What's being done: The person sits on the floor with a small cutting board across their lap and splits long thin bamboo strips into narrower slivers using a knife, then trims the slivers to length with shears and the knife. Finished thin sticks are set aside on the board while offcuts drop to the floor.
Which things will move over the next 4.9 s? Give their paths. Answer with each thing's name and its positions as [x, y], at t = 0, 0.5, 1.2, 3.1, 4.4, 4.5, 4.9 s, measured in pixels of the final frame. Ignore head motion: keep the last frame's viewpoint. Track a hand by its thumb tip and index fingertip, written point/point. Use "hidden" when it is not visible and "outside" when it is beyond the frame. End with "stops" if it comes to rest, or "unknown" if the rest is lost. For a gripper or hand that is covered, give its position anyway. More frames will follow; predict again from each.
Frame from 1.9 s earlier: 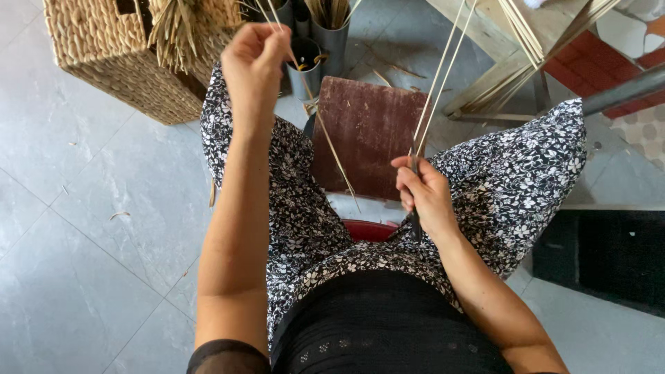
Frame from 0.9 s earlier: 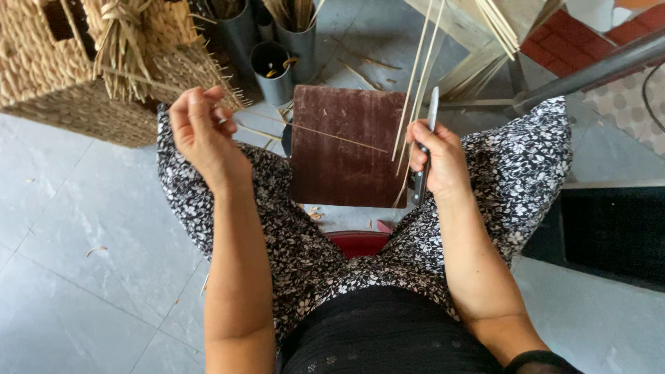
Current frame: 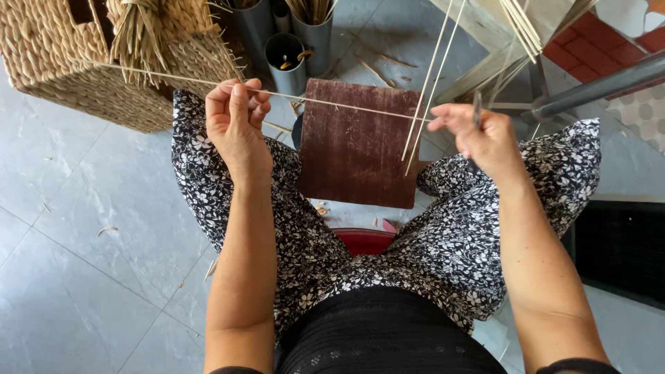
black-handled knife: [476, 127] [505, 116] [449, 134] [396, 139] [372, 152] [374, 144] [391, 141]
thin bamboo sliver: [265, 92] [304, 88] [481, 91] [413, 46] [392, 48] [392, 48] [382, 64]
left hand: [235, 86]/[235, 85] [221, 88]/[219, 82] [352, 137]/[351, 129] unknown
right hand: [453, 117]/[441, 117] [481, 99]/[479, 103] [435, 110]/[435, 115] [377, 128]/[381, 125] [360, 136]/[356, 149] [363, 136]/[361, 147] [376, 133]/[375, 128]

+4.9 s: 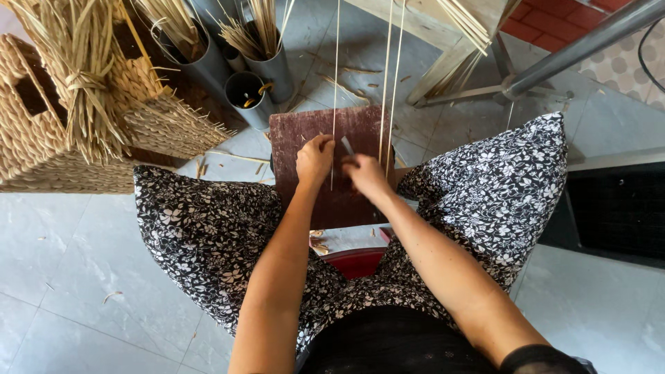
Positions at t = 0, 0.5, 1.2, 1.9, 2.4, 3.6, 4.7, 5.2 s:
black-handled knife: [357, 166] hidden hidden [415, 138] [408, 167] [418, 257] outside outside
reddish-brown cutting board: [331, 168] [336, 169] [334, 170] [350, 154] stops
long bamboo strip: [386, 81] [386, 81] [386, 81] [386, 81] [363, 89] [253, 312] [251, 352] [254, 349]
left hand: [334, 137]/[331, 133] [313, 135]/[300, 122] [284, 147]/[273, 142] [309, 118]/[286, 108] [357, 189]/[366, 176] [344, 324]/[345, 310] [306, 368]/[308, 357] [310, 371]/[311, 358]
right hand: [341, 161]/[340, 155] [388, 121]/[401, 121] [377, 135]/[388, 131] [396, 124]/[404, 125] [388, 158]/[385, 159] [390, 254]/[387, 258] outside/[326, 337] outside/[325, 346]

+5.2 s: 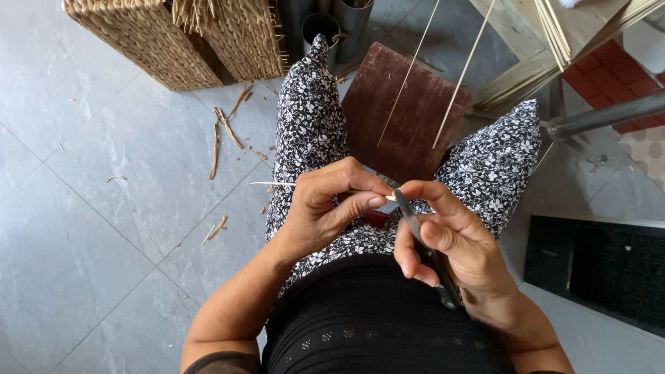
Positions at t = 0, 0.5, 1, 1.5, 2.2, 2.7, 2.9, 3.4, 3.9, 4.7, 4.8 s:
black-handled knife: [424, 246] [425, 245] [425, 246] [423, 241] [420, 234] [423, 230] [421, 227] [430, 226] [435, 226] [424, 207] [430, 212]
long bamboo strip: [317, 188] [307, 179] [297, 180] [292, 182] [292, 187] [292, 188] [292, 189] [303, 199] [295, 190] [292, 202] [299, 198]
left hand: [382, 201]/[386, 192] [381, 199]/[383, 191] [383, 203]/[384, 195] [386, 199]/[386, 193] [387, 196]/[389, 189] [389, 193]/[390, 188] [390, 192]/[391, 187] [387, 198]/[388, 196] [393, 198]/[393, 192] [393, 189]/[391, 186] [395, 189]/[395, 185]
right hand: [431, 220]/[397, 190] [432, 221]/[400, 199] [432, 222]/[404, 204] [427, 218]/[406, 198] [426, 208]/[409, 196] [425, 199]/[412, 193] [425, 196]/[413, 191] [435, 202]/[412, 193] [442, 196]/[424, 191] [427, 183]/[416, 181] [437, 188]/[420, 176]

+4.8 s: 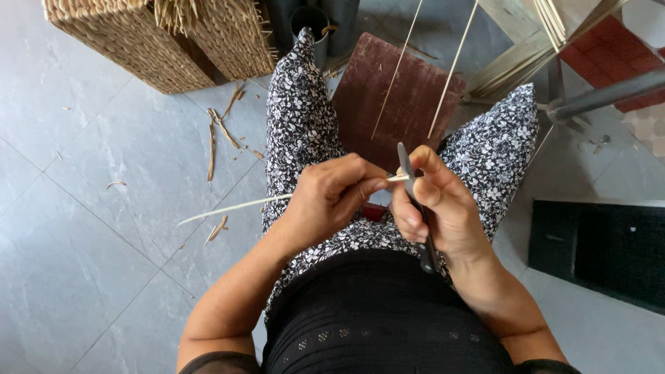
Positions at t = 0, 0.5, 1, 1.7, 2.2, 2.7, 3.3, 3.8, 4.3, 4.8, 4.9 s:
black-handled knife: [417, 206] [417, 228] [421, 232] hidden hidden hidden hidden [444, 257] [481, 219] [473, 245] [431, 220]
long bamboo strip: [290, 196] [297, 167] [293, 169] [312, 223] [318, 243] [289, 267] [356, 237] [378, 239] [365, 197] [372, 186] [379, 187]
left hand: [380, 184]/[380, 180] [378, 193]/[378, 188] [381, 203]/[379, 190] [381, 336]/[395, 328] [362, 364]/[379, 364] [368, 353]/[371, 347] [354, 242]/[347, 227] [374, 242]/[368, 229] [345, 195]/[341, 184] [361, 182]/[354, 173] [366, 185]/[360, 176]
right hand: [422, 182]/[405, 170] [423, 203]/[397, 187] [423, 215]/[403, 198] [512, 353]/[462, 333] unknown

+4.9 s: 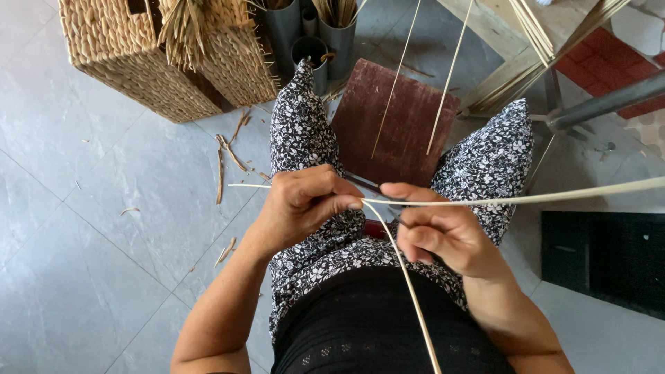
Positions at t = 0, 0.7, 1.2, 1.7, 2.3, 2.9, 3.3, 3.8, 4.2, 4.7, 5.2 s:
black-handled knife: [421, 237] [441, 206] [417, 216] [415, 204] [424, 191] [412, 195] [420, 178] [414, 193] [427, 182] [427, 181] [421, 183]
long bamboo strip: [370, 207] [382, 208] [398, 217] [397, 224] [395, 230] [405, 239] [401, 239] [414, 247] [417, 247] [418, 249] [422, 252]
left hand: [357, 205]/[352, 197] [336, 173]/[335, 168] [356, 170]/[355, 168] [351, 166]/[351, 167] [359, 155]/[359, 155] [352, 155]/[351, 155] [361, 146]/[361, 147] [359, 149]/[359, 145] [365, 136]/[364, 137] [376, 135]/[376, 135] [372, 140]/[372, 140]
right hand: [421, 235]/[393, 193] [443, 185]/[419, 158] [404, 190]/[381, 159] [403, 179]/[381, 160] [416, 168]/[395, 145] [400, 170]/[380, 153] [412, 155]/[394, 135] [398, 165]/[381, 144] [418, 157]/[402, 133] [415, 157]/[400, 131] [409, 160]/[393, 138]

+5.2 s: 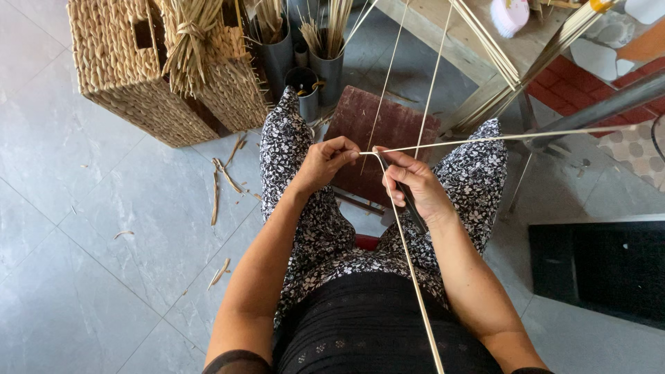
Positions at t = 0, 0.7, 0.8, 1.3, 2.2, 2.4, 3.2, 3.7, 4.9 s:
black-handled knife: [402, 190] [399, 194] [398, 196] [403, 190] [398, 191] [397, 197] [369, 151] [368, 151] [388, 132]
long bamboo strip: [407, 255] [405, 254] [405, 254] [403, 258] [404, 258] [430, 262] [336, 251] [332, 250] [331, 245]
thin curved bamboo sliver: hidden hidden hidden hidden hidden hidden [437, 255] [434, 253] [387, 267]
left hand: [357, 153]/[357, 153] [362, 156]/[363, 158] [362, 158]/[363, 159] [366, 158]/[366, 159] [366, 157]/[366, 156] [364, 155]/[364, 150] [373, 161]/[368, 167] [369, 160]/[369, 168] [359, 165]/[372, 174]
right hand: [390, 169]/[376, 150] [385, 171]/[373, 152] [381, 171]/[369, 153] [391, 167]/[377, 152] [387, 170]/[375, 152] [383, 170]/[373, 152] [371, 147]/[364, 127] [367, 145]/[361, 124] [383, 132]/[389, 108]

